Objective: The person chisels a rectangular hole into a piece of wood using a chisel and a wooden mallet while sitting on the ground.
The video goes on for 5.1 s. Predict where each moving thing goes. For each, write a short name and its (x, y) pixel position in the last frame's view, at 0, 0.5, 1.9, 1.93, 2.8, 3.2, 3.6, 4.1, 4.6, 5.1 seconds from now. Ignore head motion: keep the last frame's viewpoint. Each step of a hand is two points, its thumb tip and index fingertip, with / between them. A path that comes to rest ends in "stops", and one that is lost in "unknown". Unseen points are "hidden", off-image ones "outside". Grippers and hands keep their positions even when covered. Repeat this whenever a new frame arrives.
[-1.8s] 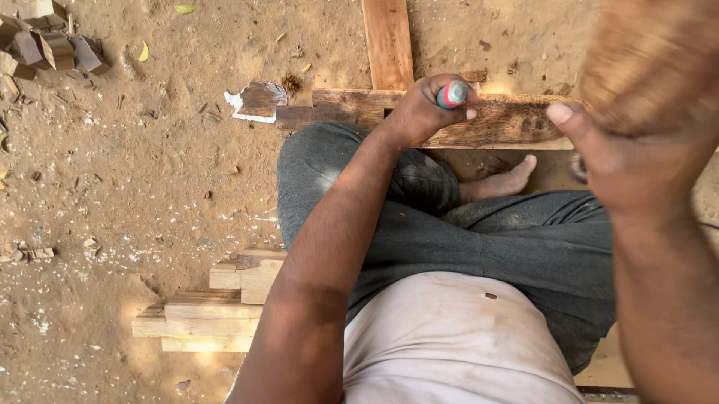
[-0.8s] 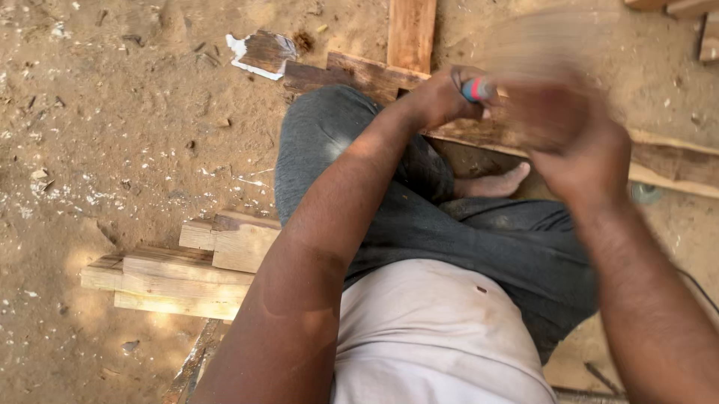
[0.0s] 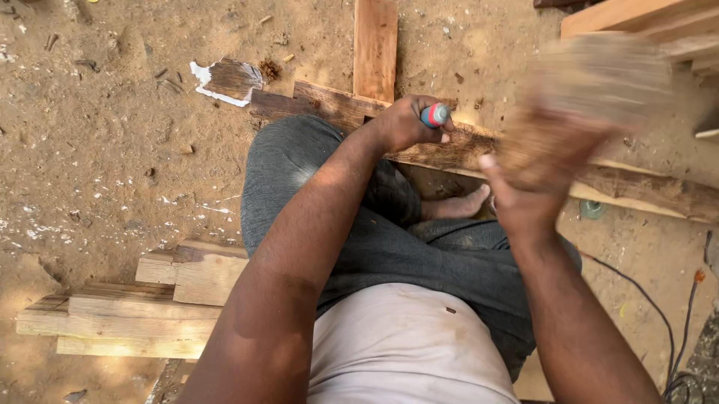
chisel with pink and teal handle: (433, 116) (404, 43) (419, 163) (419, 164) (417, 161) (418, 161) (430, 168) (429, 149) (429, 169) (402, 125)
round wooden mallet: (567, 126) (555, 268) (558, 253) (557, 253) (554, 254) (557, 253) (478, 223) (502, 186) (483, 206) (518, 269)
left hand: (447, 141)/(449, 130) (432, 59)/(417, 40) (432, 202)/(444, 191) (433, 202)/(445, 191) (431, 196)/(439, 185) (432, 196)/(438, 185) (443, 186)/(443, 165) (443, 160)/(446, 137) (442, 177)/(442, 162) (410, 148)/(418, 120)
right hand: (479, 164)/(530, 125) (536, 296)/(548, 291) (534, 281)/(548, 285) (534, 281)/(547, 284) (533, 283)/(547, 286) (533, 280)/(549, 281) (476, 242)/(507, 205) (470, 208)/(501, 165) (471, 235)/(503, 198) (509, 305)/(521, 293)

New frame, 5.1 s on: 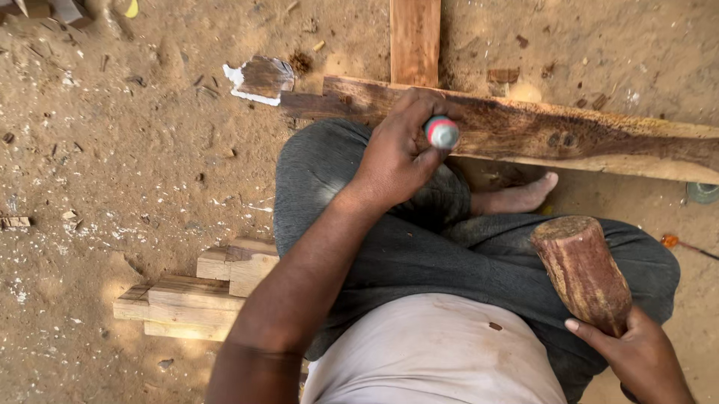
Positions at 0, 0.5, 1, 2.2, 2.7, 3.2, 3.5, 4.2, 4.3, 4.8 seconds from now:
chisel with pink and teal handle: (436, 130) (449, 162) (448, 159) (452, 159) (456, 156) (460, 162) (444, 134) (482, 118) stops
round wooden mallet: (586, 278) (577, 273) (575, 272) (575, 270) (575, 267) (514, 249) (518, 210) (584, 193) (545, 164) (585, 181)
left hand: (447, 157)/(456, 124) (451, 216)/(473, 200) (458, 213)/(476, 198) (457, 212)/(480, 194) (469, 206)/(484, 191) (475, 212)/(488, 184) (485, 197)/(498, 156) (483, 146)/(494, 117) (493, 151)/(496, 110) (481, 144)/(498, 112)
right hand: (569, 321)/(588, 305) (562, 313)/(581, 298) (561, 314)/(584, 309) (561, 311)/(581, 299) (560, 309)/(582, 298) (524, 270)/(556, 245) (522, 243)/(564, 219) (535, 214)/(587, 183) (530, 215)/(592, 178) (532, 210)/(578, 182)

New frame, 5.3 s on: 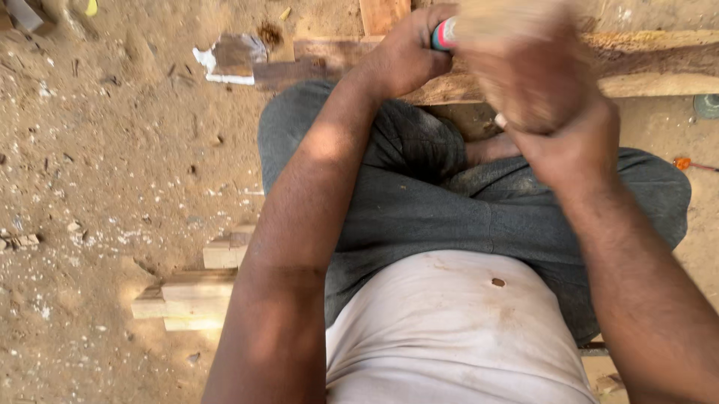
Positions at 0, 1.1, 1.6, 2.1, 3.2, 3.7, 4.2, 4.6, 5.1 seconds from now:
chisel with pink and teal handle: (442, 36) (400, 26) (442, 37) hidden (417, 34) (430, 32) (442, 30) (444, 31) (401, 21)
round wooden mallet: (530, 67) (585, 113) (619, 107) (490, 65) (609, 105) (512, 65) (539, 58) (569, 66) (578, 88)
left hand: (452, 61)/(468, 36) (420, 45)/(421, 33) (452, 54)/(455, 44) (450, 52)/(450, 35) (438, 51)/(439, 43) (459, 50)/(458, 33) (457, 48)/(458, 32) (453, 44)/(457, 32) (424, 32)/(424, 34)
right hand: (499, 127)/(536, 82) (515, 184)/(551, 142) (533, 141)/(579, 104) (492, 116)/(536, 57) (531, 157)/(598, 100) (515, 107)/(575, 42) (516, 112)/(563, 57) (510, 99)/(550, 60) (524, 156)/(548, 140)

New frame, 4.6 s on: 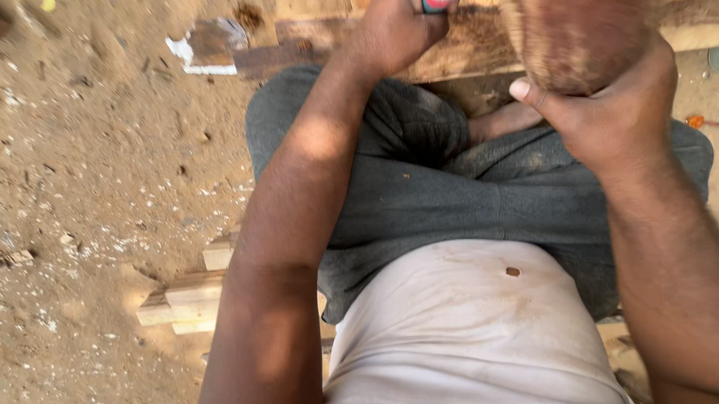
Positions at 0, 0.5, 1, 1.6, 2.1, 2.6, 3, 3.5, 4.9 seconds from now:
chisel with pink and teal handle: (434, 6) outside (406, 3) (429, 8) (420, 21) (413, 15) (408, 9) (418, 26) (414, 6)
round wooden mallet: (579, 39) (587, 62) (614, 68) (568, 41) (540, 50) (501, 38) (612, 76) (578, 70) (631, 68)
left hand: (445, 20)/(448, 6) (412, 9)/(412, 12) (429, 19)/(430, 18) (444, 33)/(445, 14) (465, 35)/(464, 16) (448, 22)/(451, 14) (425, 24)/(424, 18) (425, 48)/(436, 22) (430, 32)/(433, 17)
right hand: (513, 81)/(556, 34) (529, 141)/(554, 123) (540, 138)/(574, 103) (538, 98)/(589, 37) (517, 99)/(573, 35) (500, 107)/(537, 49) (533, 144)/(563, 108) (500, 111)/(544, 49) (548, 137)/(580, 102)

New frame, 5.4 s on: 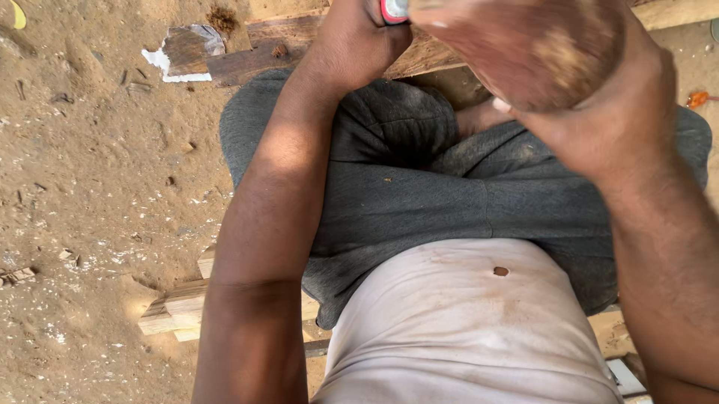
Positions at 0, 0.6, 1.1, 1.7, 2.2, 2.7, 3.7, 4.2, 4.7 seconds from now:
chisel with pink and teal handle: (392, 12) outside (410, 16) (406, 12) (382, 6) (399, 2) (382, 14) (372, 22) (367, 2)
round wooden mallet: (528, 47) (506, 36) (544, 69) (519, 55) (490, 48) (485, 41) (645, 133) (458, 52) (492, 44)
left hand: (411, 29)/(412, 11) (400, 11)/(401, 3) (424, 36)/(429, 14) (421, 30)/(424, 17) (419, 24)/(415, 14) (432, 20)/(431, 1) (370, 22)/(368, 16) (410, 41)/(408, 8) (407, 23)/(408, 3)
right hand: (495, 101)/(556, 7) (489, 107)/(533, 30) (502, 113)/(554, 45) (474, 102)/(527, 17) (481, 107)/(526, 28) (487, 125)/(525, 41) (605, 200)/(634, 186) (471, 120)/(514, 40) (464, 121)/(507, 29)

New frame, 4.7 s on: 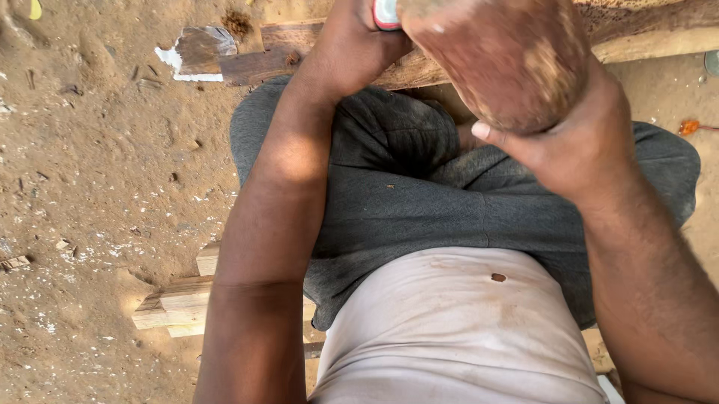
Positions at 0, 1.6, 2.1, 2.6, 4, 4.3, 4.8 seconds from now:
chisel with pink and teal handle: (385, 15) (380, 22) (383, 24) (385, 25) (432, 47) (424, 70) (433, 59)
round wooden mallet: (503, 62) (635, 198) (613, 160) (614, 166) (628, 139) (497, 129) (533, 55)
left hand: (422, 38)/(424, 19) (398, 24)/(385, 12) unknown
right hand: (472, 132)/(518, 49) (611, 243)/(629, 257) (593, 215)/(605, 220) (594, 209)/(608, 210) (594, 193)/(637, 164) (485, 166)/(536, 102) (508, 137)/(577, 39)

